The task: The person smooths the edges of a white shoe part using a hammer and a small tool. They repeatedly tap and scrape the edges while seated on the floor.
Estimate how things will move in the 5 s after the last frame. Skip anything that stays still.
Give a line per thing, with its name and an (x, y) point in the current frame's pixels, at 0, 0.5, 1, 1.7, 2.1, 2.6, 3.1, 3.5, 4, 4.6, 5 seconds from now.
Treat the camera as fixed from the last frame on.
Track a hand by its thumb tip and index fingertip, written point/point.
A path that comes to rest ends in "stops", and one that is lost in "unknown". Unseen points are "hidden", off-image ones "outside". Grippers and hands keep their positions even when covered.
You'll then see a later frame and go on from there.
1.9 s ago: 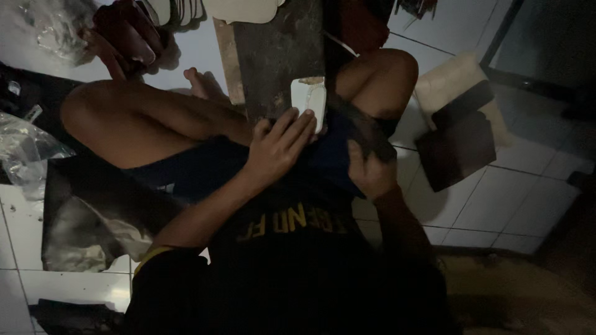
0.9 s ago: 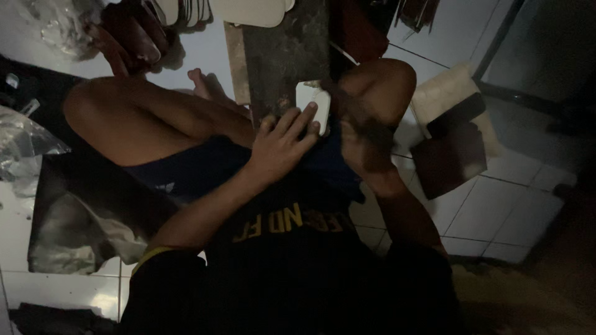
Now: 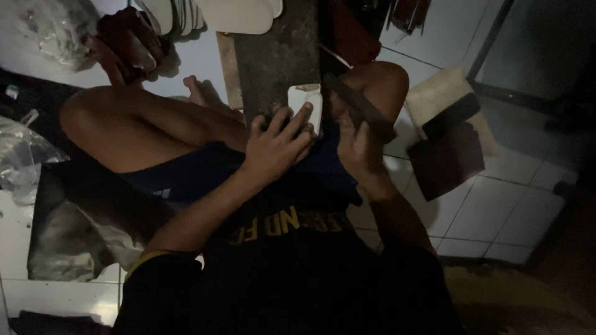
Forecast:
small dark hammer: (359, 105) (361, 111) (374, 169) hidden hidden hidden hidden hidden hidden hidden hidden
white oblong shoe part: (311, 114) (310, 113) (231, 85) hidden hidden hidden hidden hidden hidden hidden hidden
white oblong shoe part: hidden hidden hidden hidden (239, 17) (227, 76) (197, 65) (182, 59) (168, 39) (301, 112) (300, 112)
left hand: (310, 136)/(301, 133) (311, 135)/(305, 129) (203, 94)/(203, 97) (189, 30)/(171, 8) (231, 37)/(241, 0) (277, 118)/(286, 102) (167, 25)/(161, 13) (222, 46)/(183, 34) (178, 48)/(164, 27) (281, 115)/(297, 94) (298, 114)/(301, 93)
right hand: (342, 113)/(339, 108) (348, 118)/(341, 107) (361, 170)/(365, 166) (341, 178)/(358, 172) (365, 166)/(380, 155) (337, 128)/(344, 116) (335, 132)/(341, 122) (331, 135)/(338, 124) (335, 130)/(340, 123) (309, 103)/(313, 84) (311, 106)/(311, 93)

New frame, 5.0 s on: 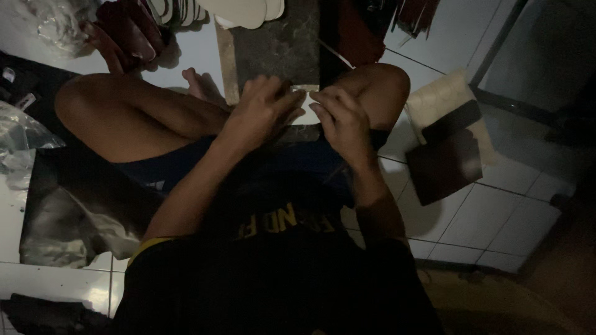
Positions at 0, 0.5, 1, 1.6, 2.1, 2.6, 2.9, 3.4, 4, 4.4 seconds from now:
white oblong shoe part: (301, 112) (305, 110) (320, 107) (326, 110) (315, 118) (317, 119) (316, 119) (316, 121) (318, 125) (317, 127)
left hand: (298, 113)/(303, 92) (296, 115)/(302, 104) (305, 116)/(316, 105) (311, 118)/(319, 111) (299, 109)/(305, 102) (308, 119)/(306, 104) stops
right hand: (312, 106)/(312, 92) (321, 111)/(311, 102) (326, 91)/(325, 89) (332, 91)/(326, 91) (319, 109)/(321, 107) (318, 109)/(321, 109) stops

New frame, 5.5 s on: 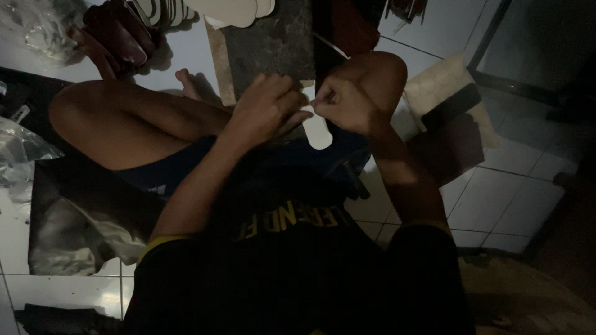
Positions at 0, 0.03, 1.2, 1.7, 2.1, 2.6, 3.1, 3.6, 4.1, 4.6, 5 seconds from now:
white oblong shoe part: (314, 123) (314, 123) (308, 124) (306, 126) (304, 127) (300, 128) (300, 126) (301, 123) (302, 122) (305, 120) (310, 113)
right hand: (313, 107)/(317, 105) (313, 106)/(318, 105) (312, 105)/(322, 107) (311, 104)/(320, 107) (313, 109)/(318, 107) (312, 110)/(318, 108) (312, 111)/(317, 109) (313, 111)/(320, 110) (310, 111)/(323, 111) (311, 110)/(321, 110) (317, 93)/(312, 102)

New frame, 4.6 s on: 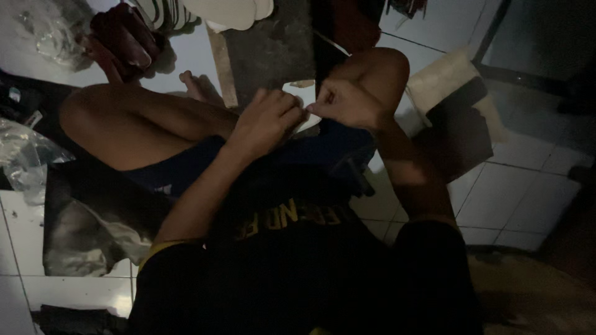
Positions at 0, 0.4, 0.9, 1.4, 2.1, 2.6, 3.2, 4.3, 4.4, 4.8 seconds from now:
small dark hammer: (355, 171) hidden hidden hidden (356, 164) (344, 106) (342, 106) (369, 134) (361, 163) (348, 161)
white oblong shoe part: (305, 119) (310, 113) (309, 113) (313, 107) (298, 106) (303, 108) (308, 106) (305, 112) (299, 119) (293, 117)
left hand: (296, 121)/(302, 113) (301, 115)/(306, 101) (302, 118)/(312, 108) (300, 118)/(308, 107) (288, 132)/(291, 121) (290, 135)/(293, 126) (290, 135)/(296, 124) (281, 135)/(298, 117) (281, 131)/(289, 112) outside
right hand: (312, 109)/(322, 109) (317, 91)/(312, 100) (320, 88)/(315, 98) (324, 78)/(317, 95) (351, 171)/(359, 166) (329, 117)/(331, 112) (321, 113)/(324, 108) (360, 151)/(369, 152) (356, 171)/(366, 167) (344, 113)/(354, 95)

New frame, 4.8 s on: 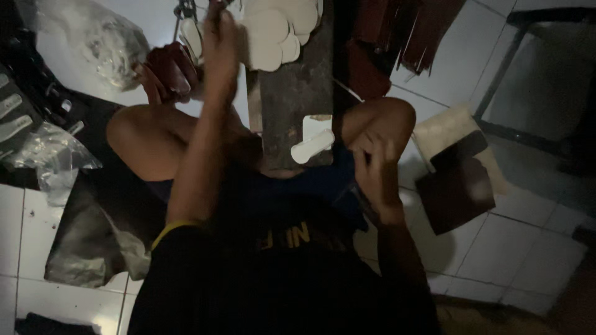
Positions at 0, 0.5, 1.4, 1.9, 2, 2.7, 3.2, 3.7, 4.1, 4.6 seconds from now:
white oblong shoe part: (312, 146) (313, 142) (325, 138) (325, 140) (330, 140) (329, 143) (330, 145) (333, 146) stops
pile of flat white cutouts: (279, 28) (294, 38) (292, 56) stops
left hand: (228, 21)/outside (274, 42)/(249, 9) (321, 137)/(322, 121) stops
right hand: (358, 146)/(367, 132) (334, 123)/(336, 107) (332, 130)/(336, 130) stops

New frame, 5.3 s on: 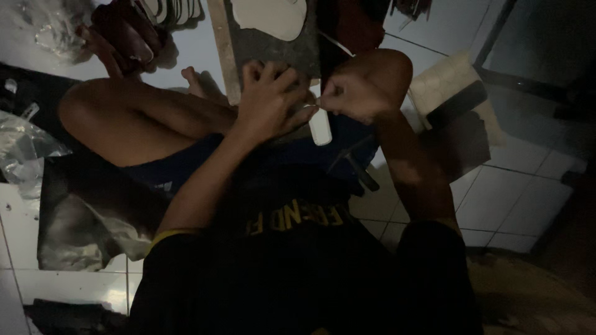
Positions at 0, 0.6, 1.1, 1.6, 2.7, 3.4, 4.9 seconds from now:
white oblong shoe part: (319, 122) (316, 121) (314, 122) (310, 123) (305, 122) (308, 121) (312, 114)
left hand: (312, 110)/(307, 93) (310, 111)/(309, 96) (312, 114)/(306, 96) (312, 114)/(306, 100) (309, 112)/(306, 100) (304, 114)/(307, 109) (298, 121)/(306, 111)
right hand: (323, 104)/(330, 105) (320, 105)/(327, 104) (317, 103)/(326, 105) (318, 103)/(328, 106) (318, 104)/(324, 105) (319, 106)/(328, 104) (318, 103)/(320, 86)

